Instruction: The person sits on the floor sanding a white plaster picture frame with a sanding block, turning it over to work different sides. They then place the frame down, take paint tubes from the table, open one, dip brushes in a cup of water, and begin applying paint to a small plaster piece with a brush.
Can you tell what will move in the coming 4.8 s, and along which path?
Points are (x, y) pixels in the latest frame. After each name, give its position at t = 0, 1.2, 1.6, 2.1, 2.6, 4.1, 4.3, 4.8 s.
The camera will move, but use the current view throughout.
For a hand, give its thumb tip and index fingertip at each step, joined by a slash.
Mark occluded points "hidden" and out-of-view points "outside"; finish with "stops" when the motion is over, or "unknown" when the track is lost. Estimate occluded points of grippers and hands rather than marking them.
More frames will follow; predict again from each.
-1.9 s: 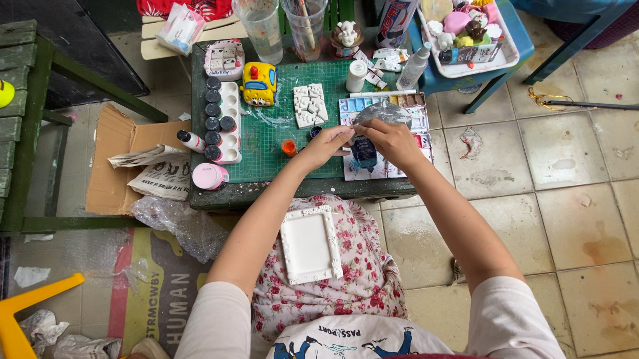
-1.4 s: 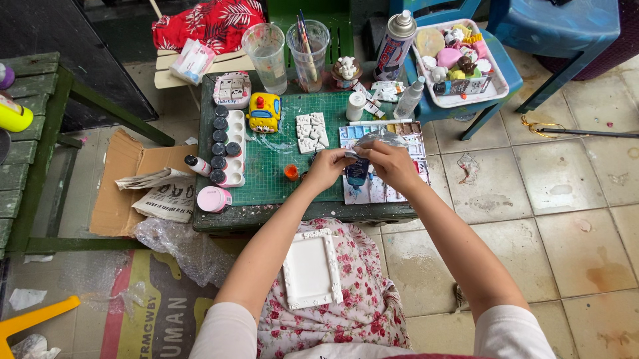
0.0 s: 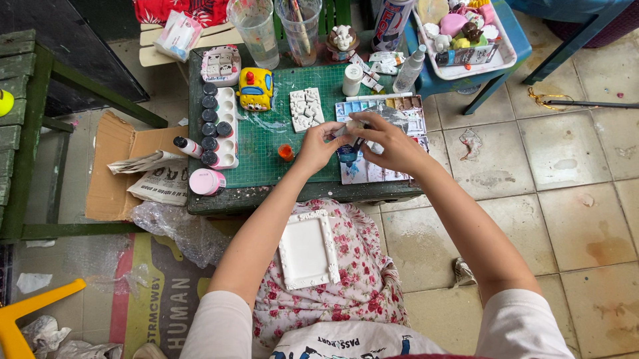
blue acrylic paint tube: (347, 143) (351, 149) (352, 154) (354, 154) (355, 161) (352, 162) (353, 160) (348, 142)
left hand: (353, 138)/(351, 127) (354, 161)/(347, 152) (351, 156)/(349, 152) (351, 167)/(344, 154) (343, 163)/(343, 157) (341, 162)/(344, 163) (340, 159)/(344, 160) (339, 147)/(338, 140)
right hand: (363, 149)/(349, 131) (357, 153)/(362, 146) (363, 153)/(359, 146) (364, 152)/(358, 146) (356, 167)/(355, 152) (368, 169)/(360, 163) (364, 168)/(359, 159) (352, 154)/(355, 123)

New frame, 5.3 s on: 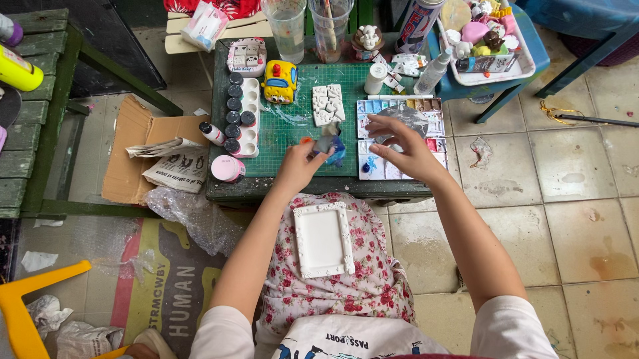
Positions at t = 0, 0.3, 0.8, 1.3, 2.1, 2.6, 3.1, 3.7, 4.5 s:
blue acrylic paint tube: (329, 148) (362, 152) (371, 152) (365, 153) (363, 158) (364, 160) (364, 160) (367, 152) (270, 155)
left hand: (329, 152)/(326, 151) (355, 156)/(352, 150) (367, 160)/(365, 150) (363, 170)/(359, 152) (352, 159)/(361, 152) (355, 162)/(358, 157) (355, 160)/(360, 155) (359, 156)/(364, 143) (274, 160)/(279, 155)
right hand: (375, 146)/(371, 120) (369, 147)/(359, 137) (378, 155)/(373, 143) (374, 154)/(367, 147) (375, 160)/(373, 149) (374, 165)/(373, 156) (374, 165)/(373, 159) (373, 156)/(376, 146) (339, 159)/(349, 143)

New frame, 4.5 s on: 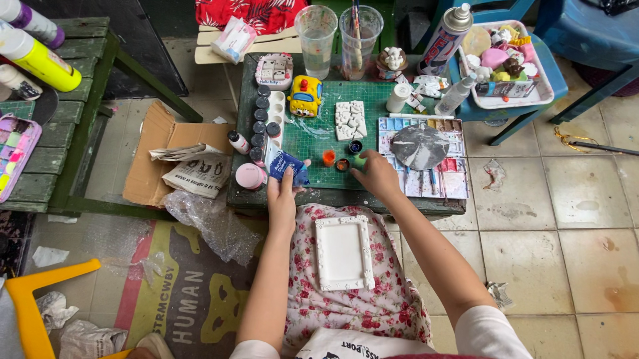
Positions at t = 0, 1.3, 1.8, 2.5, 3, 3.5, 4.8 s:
blue acrylic paint tube: (286, 166) (300, 185) (304, 201) (307, 202) (300, 212) (304, 204) (321, 209)
dark paint tube cap: (355, 147) (339, 202) (346, 201) (349, 208) (342, 221) (347, 214) (355, 236)
left hand: (290, 170)/(295, 166) (315, 185)/(320, 174) (328, 193)/(325, 183) (331, 195)/(328, 186) (311, 193)/(321, 208) (308, 187)/(321, 199) (331, 205)/(344, 218)
right hand: (352, 173)/(363, 158) (338, 218)/(341, 193) (343, 209)/(347, 191) (341, 217)/(346, 197) (340, 218)/(337, 216) (346, 218)/(340, 208) (359, 224)/(341, 228)

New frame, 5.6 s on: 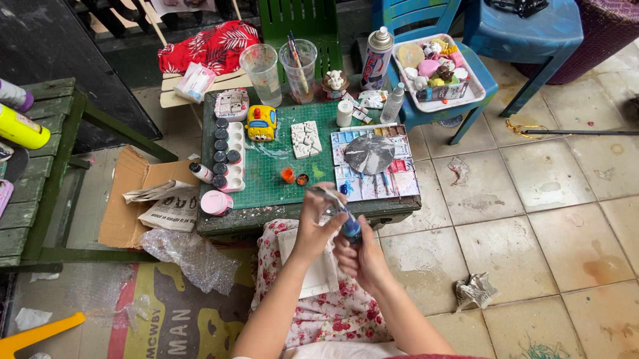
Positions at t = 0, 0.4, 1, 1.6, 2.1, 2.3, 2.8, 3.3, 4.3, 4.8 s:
blue acrylic paint tube: (336, 209) (326, 207) (332, 201) (387, 153) (386, 130) (381, 133) (382, 134) (374, 135) stops
dark paint tube cap: (354, 237) (356, 238) (357, 224) (414, 178) (407, 133) stops
small orange paint pot: (288, 176) (288, 176) (288, 176) (288, 176) (288, 176) (288, 176) (288, 176) (293, 176) (286, 197) (282, 215)
black paint pot lid: (302, 179) (302, 179) (302, 179) (302, 179) (302, 179) (302, 179) (302, 179) (302, 179) (301, 194) (293, 208)
left hand: (345, 216)/(342, 200) (350, 226)/(355, 211) (338, 202)/(334, 192) (326, 209)/(309, 173) (298, 213)/(296, 198) (299, 219)/(298, 205) (286, 212)/(285, 200) (309, 184)/(295, 168) (300, 202)/(297, 191) (294, 204)/(297, 219)
right hand: (363, 218)/(350, 246) (365, 221)/(351, 245) (345, 231)/(350, 215) (396, 182)/(407, 172) (394, 142)/(404, 128) (398, 148)/(399, 129) (399, 139)/(398, 127) (322, 195)/(327, 173) (316, 202)/(307, 188) (314, 214)/(303, 204)

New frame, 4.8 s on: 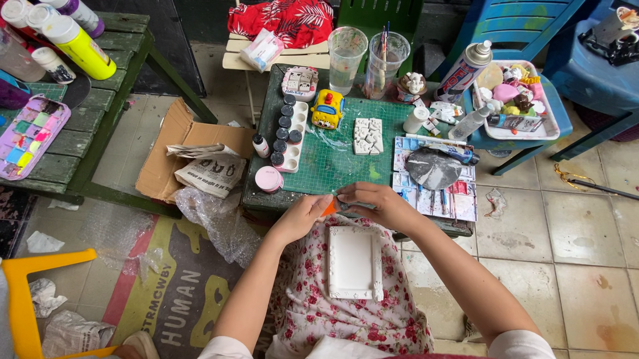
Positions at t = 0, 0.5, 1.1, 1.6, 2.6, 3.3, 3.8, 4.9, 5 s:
small orange paint pot: (329, 207) (317, 210) (319, 208) (319, 204) (293, 156) stops
black paint pot lid: (340, 203) (327, 206) (328, 200) (328, 198) (294, 152) stops
thin paintbrush: hidden hidden hidden hidden hidden hidden (371, 77) (396, 50) (397, 49)
left hand: (330, 197)/(326, 211) (319, 194)/(316, 218) (320, 193)/(320, 222) (322, 188)/(323, 216) (295, 178)/(285, 155) (319, 163)/(311, 145) (362, 112)/(373, 85) (356, 124)/(371, 91) (356, 124)/(370, 92)
right hand: (350, 212)/(342, 200) (351, 215)/(338, 207) (338, 213)/(335, 194) (342, 213)/(332, 191) (309, 162)/(304, 150) (398, 77)/(399, 64) (368, 68)/(372, 64) (407, 27)/(415, 28) (410, 25)/(421, 30)

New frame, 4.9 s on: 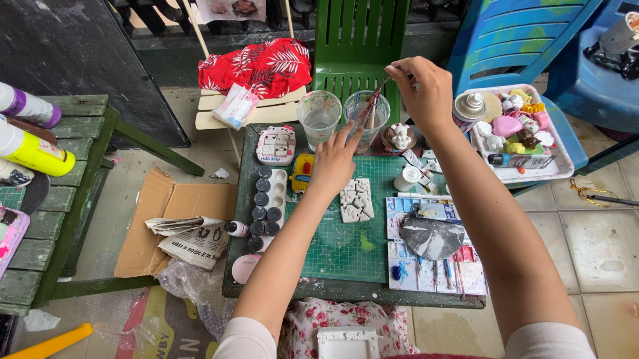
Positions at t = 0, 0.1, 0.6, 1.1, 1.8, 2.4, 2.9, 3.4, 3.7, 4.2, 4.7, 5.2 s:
thin paintbrush: (379, 92) (380, 90) (398, 106) (416, 128) (332, 216) (339, 221) (339, 235) (341, 238) (345, 235) (363, 237) (378, 233) (418, 246)
left hand: (348, 162)/(359, 127) (348, 162)/(359, 128) (296, 177)/(294, 155) (240, 245)/(236, 229) (292, 252)/(287, 236) (308, 246)/(305, 230) (304, 241)/(302, 225) (299, 243)/(297, 228) (302, 243)/(301, 227) (313, 250)/(312, 233) (274, 215)/(281, 205) (252, 130)/(247, 114)
right hand: (389, 67)/(397, 67) (392, 65)/(404, 69) (408, 83)/(420, 91) (434, 119)/(436, 125) (330, 207)/(336, 208) (338, 221)/(343, 221) (340, 238)/(337, 235) (343, 240)/(341, 238) (354, 239)/(350, 238) (374, 236)/(365, 236) (401, 233)/(395, 232) (453, 250)/(444, 249)

